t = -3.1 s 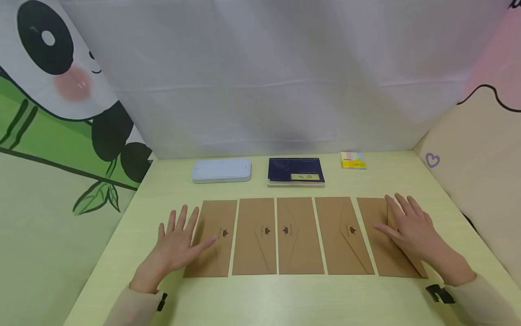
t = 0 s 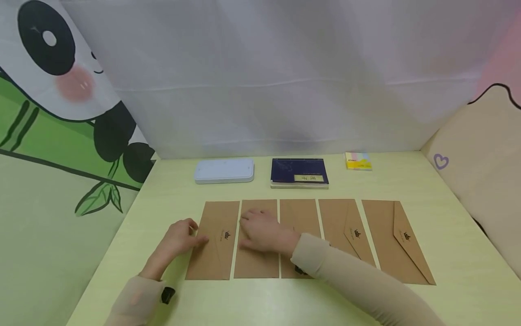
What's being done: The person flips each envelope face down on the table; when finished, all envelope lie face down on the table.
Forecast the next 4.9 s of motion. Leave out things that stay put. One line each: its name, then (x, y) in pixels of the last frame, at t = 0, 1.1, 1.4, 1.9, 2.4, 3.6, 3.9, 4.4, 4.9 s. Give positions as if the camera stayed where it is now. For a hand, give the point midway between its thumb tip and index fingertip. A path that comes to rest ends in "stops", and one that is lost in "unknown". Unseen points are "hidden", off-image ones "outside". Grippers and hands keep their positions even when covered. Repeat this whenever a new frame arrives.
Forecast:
left hand: (195, 234) (194, 239) (194, 237) (194, 237) (193, 240) (187, 230) (188, 229) (191, 222) (197, 218)
right hand: (234, 233) (229, 241) (229, 241) (228, 241) (228, 240) (219, 238) (216, 239) (212, 237) (209, 231)

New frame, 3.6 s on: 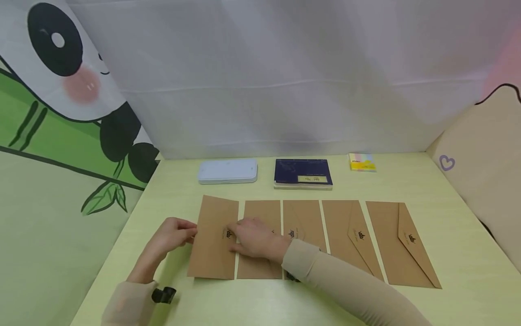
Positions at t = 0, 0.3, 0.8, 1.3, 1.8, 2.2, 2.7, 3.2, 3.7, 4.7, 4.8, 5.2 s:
left hand: (191, 230) (192, 229) (195, 222) (201, 218) (208, 218) (214, 222) (215, 224) (213, 221) (209, 224) (196, 230) (195, 231) (194, 234)
right hand: (222, 238) (220, 239) (216, 237) (213, 231) (210, 227) (210, 225) (209, 224) (210, 222) (215, 222) (222, 233) (222, 235) (224, 251)

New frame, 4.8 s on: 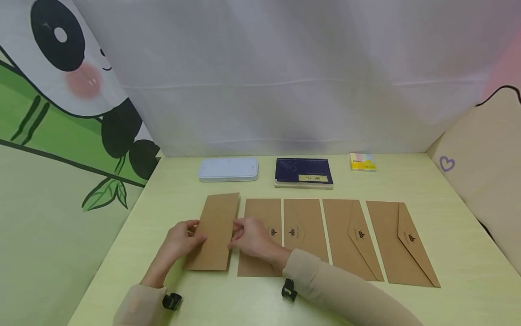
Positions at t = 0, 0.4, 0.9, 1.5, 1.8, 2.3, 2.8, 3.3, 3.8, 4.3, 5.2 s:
left hand: (196, 228) (195, 232) (197, 233) (199, 234) (199, 234) (201, 232) (215, 233) (229, 246) (236, 250) stops
right hand: (223, 233) (225, 249) (224, 251) (224, 251) (224, 250) (224, 242) (242, 237) (261, 232) (267, 230) (266, 231) (262, 229)

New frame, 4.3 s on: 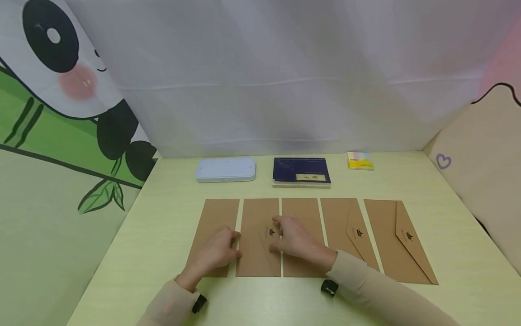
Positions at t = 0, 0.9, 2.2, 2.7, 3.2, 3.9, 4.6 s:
brown paper envelope: (260, 236) (260, 236) (259, 235) (261, 231) (260, 230) (258, 228) (254, 223)
left hand: (230, 251) (230, 250) (234, 248) (235, 246) (238, 235) (232, 228) (230, 215)
right hand: (264, 231) (260, 229) (269, 227) (269, 222) (269, 221) (267, 220) (257, 220)

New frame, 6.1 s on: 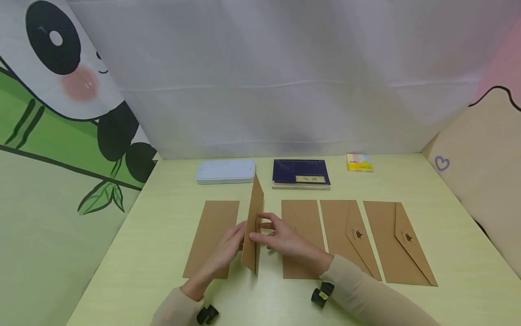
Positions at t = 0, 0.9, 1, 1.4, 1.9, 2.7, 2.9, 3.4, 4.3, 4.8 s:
brown paper envelope: (253, 224) (258, 223) (257, 223) (256, 224) (258, 229) (258, 236) stops
left hand: (247, 222) (251, 223) (251, 223) (244, 227) (239, 230) (239, 239) (239, 242) (241, 250) (245, 245) (263, 242)
right hand: (248, 223) (256, 214) (256, 214) (262, 216) (265, 227) (268, 246) (267, 248) (268, 250) (270, 239) (286, 234)

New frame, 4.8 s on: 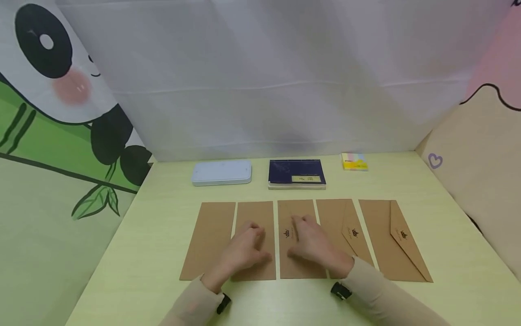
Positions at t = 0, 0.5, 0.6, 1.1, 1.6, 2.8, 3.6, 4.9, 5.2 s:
left hand: (260, 243) (271, 239) (272, 240) (272, 247) (271, 246) (271, 246) (290, 235) (291, 212) (289, 209)
right hand: (283, 234) (295, 229) (297, 228) (300, 226) (299, 225) (302, 222) (304, 218) (290, 223) (292, 223)

